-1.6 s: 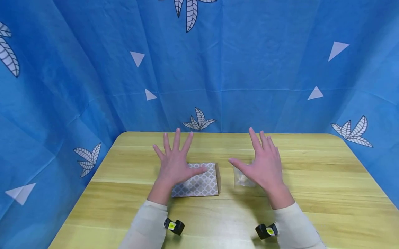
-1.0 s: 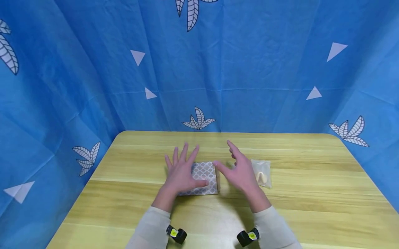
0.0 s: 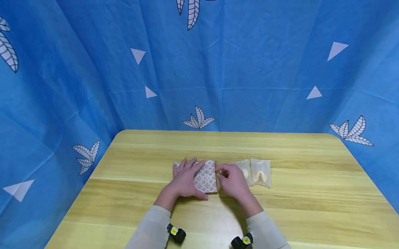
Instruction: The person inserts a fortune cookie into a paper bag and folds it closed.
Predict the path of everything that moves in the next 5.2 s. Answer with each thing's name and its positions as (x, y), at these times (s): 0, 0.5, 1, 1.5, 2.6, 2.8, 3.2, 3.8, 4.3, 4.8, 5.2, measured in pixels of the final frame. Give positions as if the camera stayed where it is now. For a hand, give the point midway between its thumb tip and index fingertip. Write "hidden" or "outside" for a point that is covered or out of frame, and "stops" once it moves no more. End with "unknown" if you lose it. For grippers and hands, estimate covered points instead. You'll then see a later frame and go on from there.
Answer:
wrapped fortune cookie: (245, 172) (245, 172) (245, 172) hidden (247, 173) (247, 173) (245, 174) (240, 171) (228, 173) (225, 172) (222, 171)
right hand: (218, 173) (216, 175) (216, 175) (222, 169) (248, 170) (248, 171) (247, 173) (242, 170) (231, 172) (228, 170) (224, 171)

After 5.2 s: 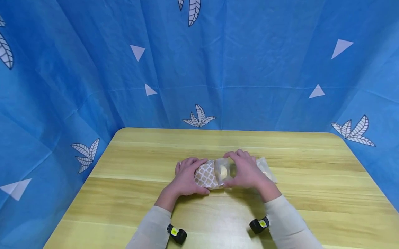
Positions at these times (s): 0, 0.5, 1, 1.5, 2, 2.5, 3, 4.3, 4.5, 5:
right hand: (225, 170) (222, 172) (227, 171) (223, 173) (223, 173) (218, 172) (218, 172) (266, 170) stops

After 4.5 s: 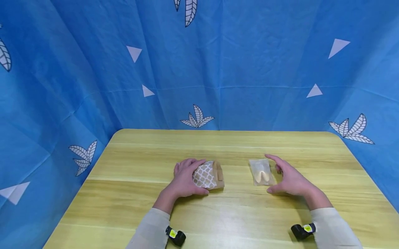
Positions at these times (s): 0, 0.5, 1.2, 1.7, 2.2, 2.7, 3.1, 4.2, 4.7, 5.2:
wrapped fortune cookie: (261, 172) (260, 173) (258, 172) (253, 172) (238, 176) (227, 175) (224, 175) (219, 178) stops
right hand: (265, 171) (264, 172) (262, 172) (257, 174) (243, 175) (233, 173) (228, 174) (227, 174) (225, 174) (223, 175)

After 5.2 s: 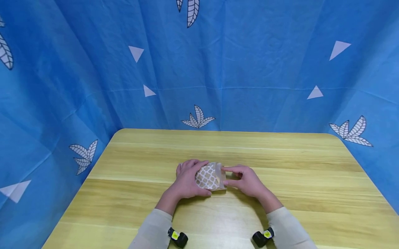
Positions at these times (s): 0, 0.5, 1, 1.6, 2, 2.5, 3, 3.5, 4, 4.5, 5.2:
patterned paper bag: (202, 177) (204, 179) (205, 182) (208, 193) (215, 185) (222, 176) (223, 179) (222, 182) (225, 183) stops
left hand: (211, 176) (214, 176) (214, 174) (207, 165) (211, 159) (213, 156) (220, 162) (221, 163) (223, 165) stops
right hand: (223, 175) (219, 175) (226, 168) (228, 172) (232, 162) (235, 159) (235, 163) (231, 164) (233, 164) (233, 165) (233, 168)

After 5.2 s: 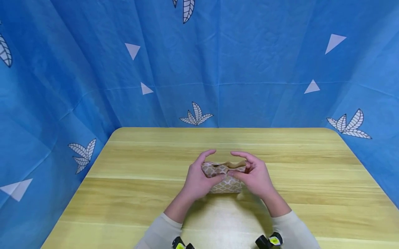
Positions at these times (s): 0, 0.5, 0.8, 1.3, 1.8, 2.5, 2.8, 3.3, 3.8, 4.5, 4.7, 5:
patterned paper bag: (225, 179) (225, 180) (224, 179) (223, 176) (222, 179) (225, 187) (225, 190) (224, 188) (223, 186) (218, 180) (218, 181) (218, 185)
left hand: (222, 162) (223, 164) (222, 163) (217, 157) (218, 159) (221, 168) (223, 168) (221, 164) (222, 161) (212, 156) (215, 157) (219, 159)
right hand: (232, 163) (230, 166) (230, 165) (234, 159) (236, 161) (234, 167) (233, 168) (229, 166) (229, 161) (243, 155) (236, 157) (229, 162)

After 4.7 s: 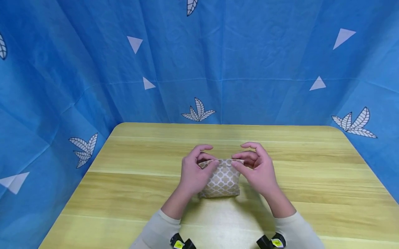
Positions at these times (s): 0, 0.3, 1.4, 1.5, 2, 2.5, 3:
patterned paper bag: (221, 178) (220, 183) (227, 173) (227, 173) (222, 177) stops
left hand: (217, 154) (222, 156) (210, 148) (214, 151) (210, 156) (211, 159) (212, 160)
right hand: (239, 154) (232, 160) (246, 152) (245, 151) (241, 156) (240, 161) (239, 162)

